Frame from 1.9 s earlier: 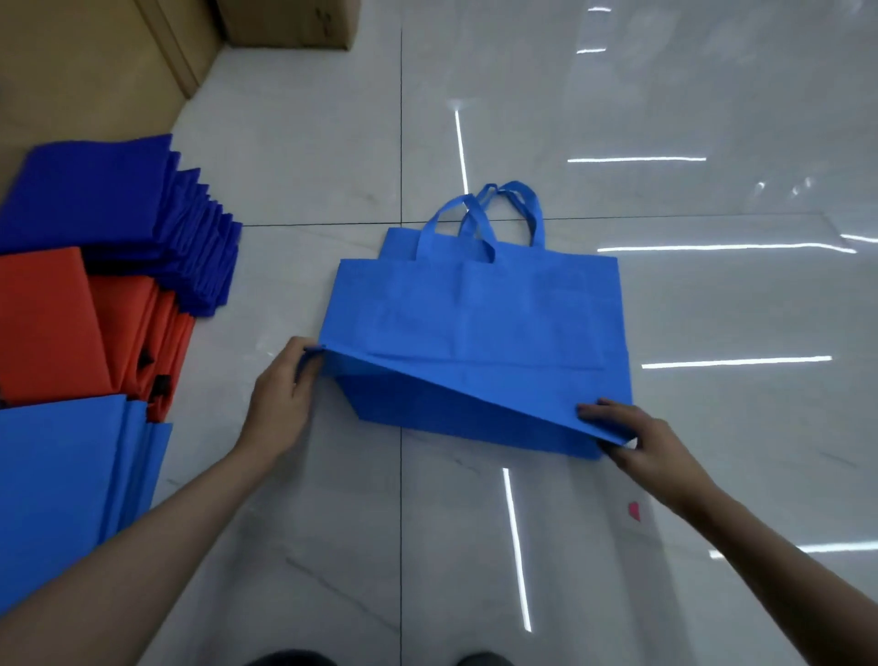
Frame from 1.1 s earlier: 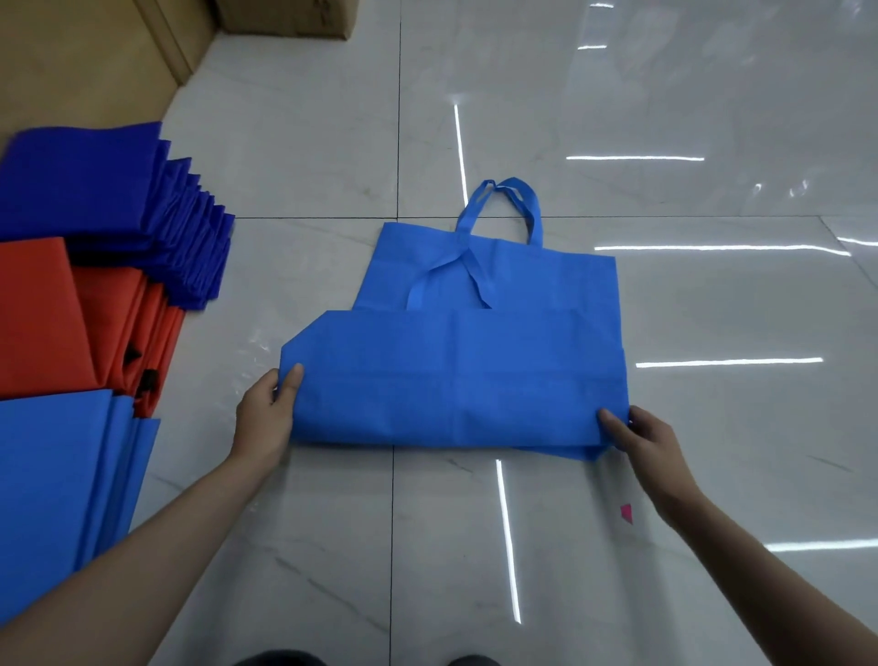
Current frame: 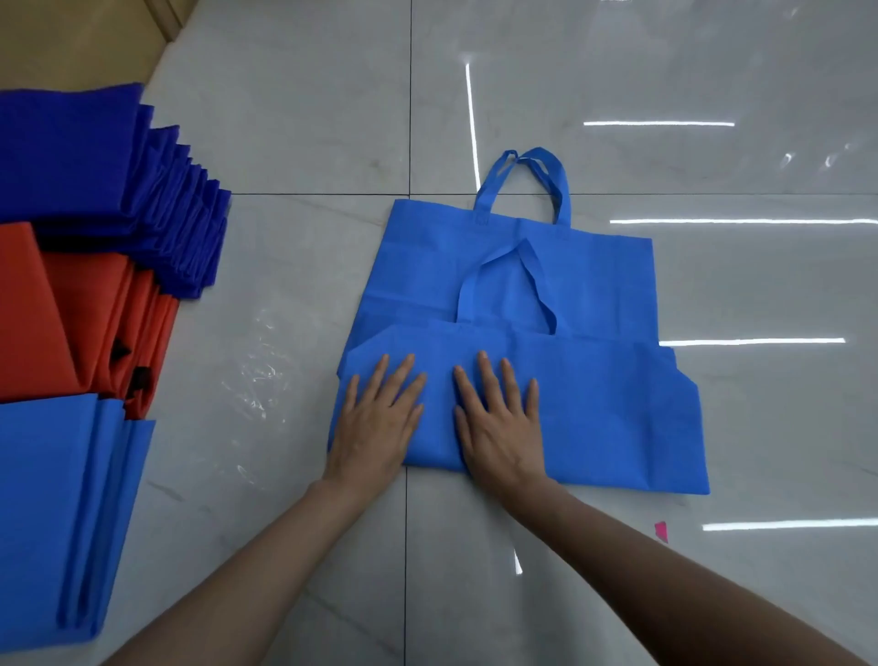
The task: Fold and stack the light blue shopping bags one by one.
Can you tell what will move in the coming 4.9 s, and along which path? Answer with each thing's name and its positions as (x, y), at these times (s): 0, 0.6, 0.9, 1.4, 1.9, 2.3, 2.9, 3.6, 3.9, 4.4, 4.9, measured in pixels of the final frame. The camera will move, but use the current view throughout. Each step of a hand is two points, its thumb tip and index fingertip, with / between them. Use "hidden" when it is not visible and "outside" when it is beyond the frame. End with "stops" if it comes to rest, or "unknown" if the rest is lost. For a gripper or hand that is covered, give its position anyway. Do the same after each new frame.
light blue shopping bag: (521, 408) (507, 408) (500, 423) (509, 478) (517, 466) (523, 480) (510, 477) (496, 472) (497, 479) (489, 474) (490, 506)
left hand: (416, 404)/(414, 381) (425, 406)/(414, 385) (429, 391)/(423, 359) (461, 391)/(445, 371) (450, 420)/(420, 393) (495, 422)/(441, 392) (471, 430)/(429, 394) (457, 399)/(424, 387) (457, 406)/(433, 376) (422, 398)/(406, 382) (488, 412)/(462, 413)
right hand: (458, 409)/(462, 380) (607, 390)/(614, 357) (569, 375)/(585, 349) (531, 337)/(551, 328) (551, 441)/(524, 410) (584, 533)/(531, 491) (534, 380)/(554, 367) (540, 363)/(538, 347) (526, 374)/(535, 391) (545, 414)/(521, 405) (564, 475)/(538, 470)

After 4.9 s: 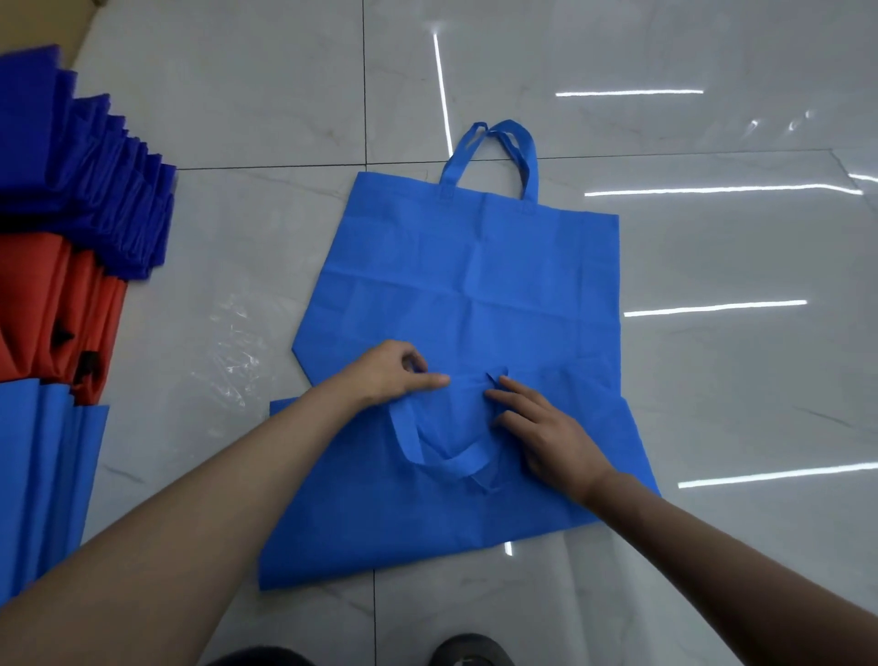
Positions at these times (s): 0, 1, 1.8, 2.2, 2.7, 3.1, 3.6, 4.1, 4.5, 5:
light blue shopping bag: (456, 467) (427, 392) (445, 290) (430, 341) (431, 343) (420, 357) (330, 375) outside outside outside
left hand: (450, 377)/(426, 380) (336, 383)/(364, 338) (400, 313)/(360, 314) (382, 360)/(367, 313) (405, 358)/(387, 326) (374, 356)/(349, 325) (259, 404)/(207, 368) outside outside (52, 586)/outside
right hand: (526, 433)/(501, 430) (473, 405)/(449, 378) (487, 313)/(523, 298) (417, 353)/(418, 327) (433, 308)/(442, 291) (426, 285)/(426, 258) (353, 295)/(357, 269) outside outside (37, 500)/(28, 429)

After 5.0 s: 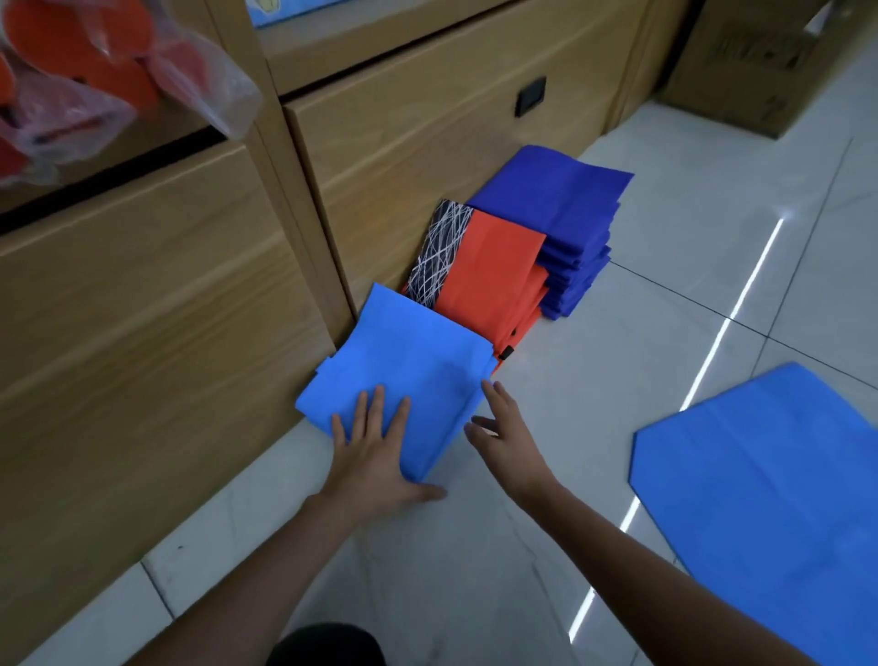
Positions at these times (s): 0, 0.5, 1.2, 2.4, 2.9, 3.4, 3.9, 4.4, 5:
light blue shopping bag: (775, 515) (775, 515) outside (849, 520) (793, 510) (786, 496) (768, 507) (742, 522) (773, 522)
left hand: (447, 481)/(401, 388) (544, 490)/(545, 441) (578, 569)/(604, 529) (597, 407)/(571, 417) (592, 420)/(559, 406) (627, 462)/(619, 433) (628, 468)/(612, 446) (632, 471)/(630, 441) (645, 485)/(630, 442)
right hand: (469, 424)/(483, 377) (632, 523)/(649, 484) (724, 606)/(719, 617) outside outside (654, 464)/(659, 433) (803, 507)/(818, 505) (769, 447)/(772, 442) (745, 602)/(731, 537)

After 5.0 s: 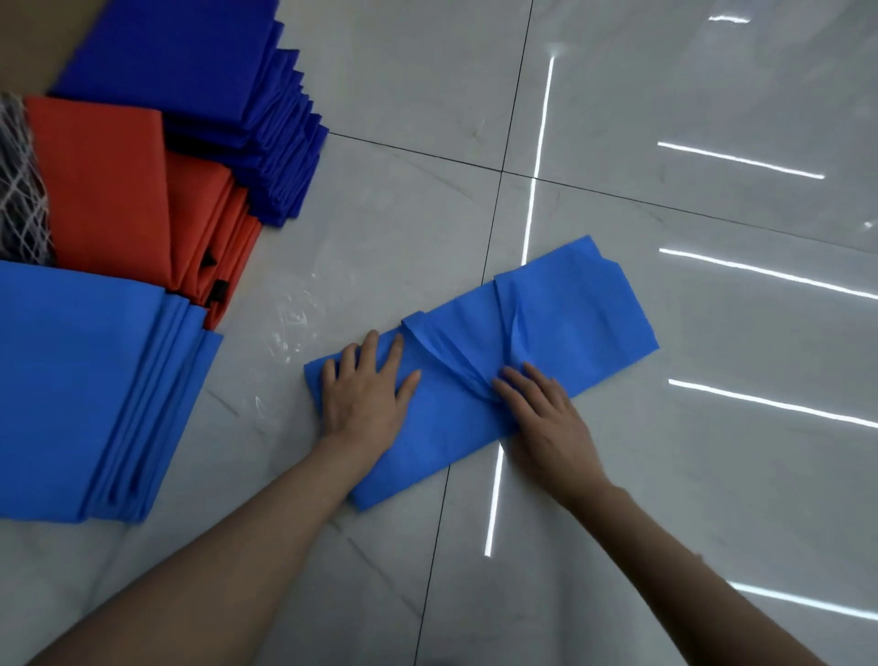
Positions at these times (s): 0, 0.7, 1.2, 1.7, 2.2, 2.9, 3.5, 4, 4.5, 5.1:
light blue shopping bag: (480, 371) (464, 388) (510, 298) (491, 342) (490, 351) (466, 366) (452, 377) (319, 382) outside (13, 406)
left hand: (415, 371)/(395, 333) (379, 384)/(416, 332) (444, 327)/(419, 350) (429, 358)/(398, 374) (455, 356)/(440, 322) (447, 369)/(433, 341) (437, 402)/(414, 370) (241, 394)/(227, 346) outside outside
right hand: (524, 429)/(500, 380) (513, 425)/(494, 384) (559, 343)/(558, 354) (482, 334)/(483, 296) (480, 328)/(482, 306) (526, 358)/(556, 359) (492, 368)/(503, 340) (404, 371)/(382, 317) outside (62, 322)/(68, 274)

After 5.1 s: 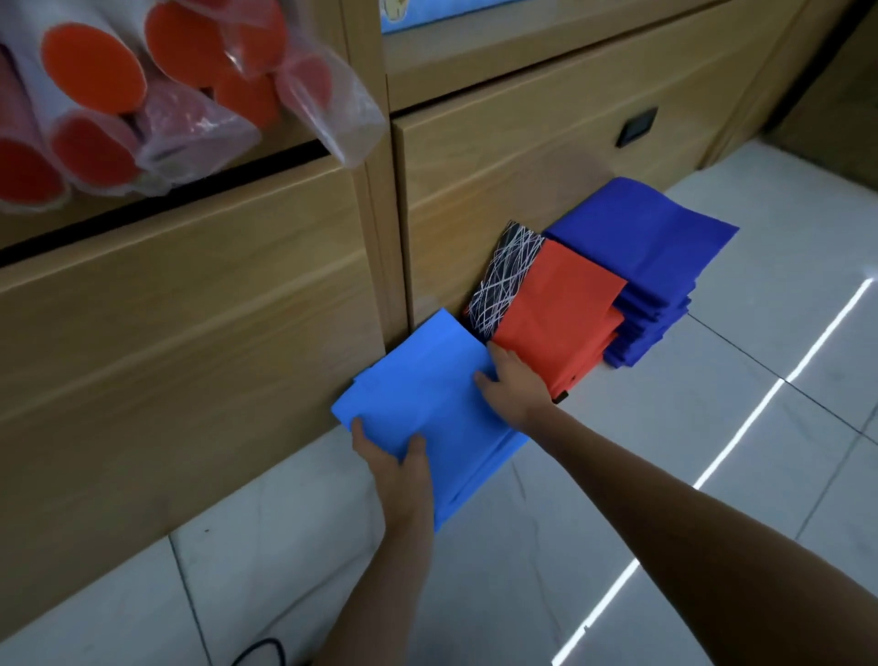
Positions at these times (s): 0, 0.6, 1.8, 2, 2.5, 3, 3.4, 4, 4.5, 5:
light blue shopping bag: (428, 405) (439, 390) (406, 408) stops
left hand: (415, 433)/(357, 415) (477, 543)/(446, 437) (552, 351)/(551, 311) (570, 365)/(567, 300) (557, 383)/(562, 322) (570, 377)/(561, 326) (615, 304)/(620, 257) (647, 316)/(698, 261) (672, 286)/(655, 254) (655, 298)/(632, 260)
right hand: (478, 370)/(489, 338) (508, 439)/(519, 456) (614, 303)/(627, 324) (586, 305)/(604, 343) (582, 342)/(595, 334) (593, 342)/(608, 338) (681, 327)/(723, 305) (715, 224)/(699, 229) (696, 299)/(689, 313) (679, 295)/(687, 299)

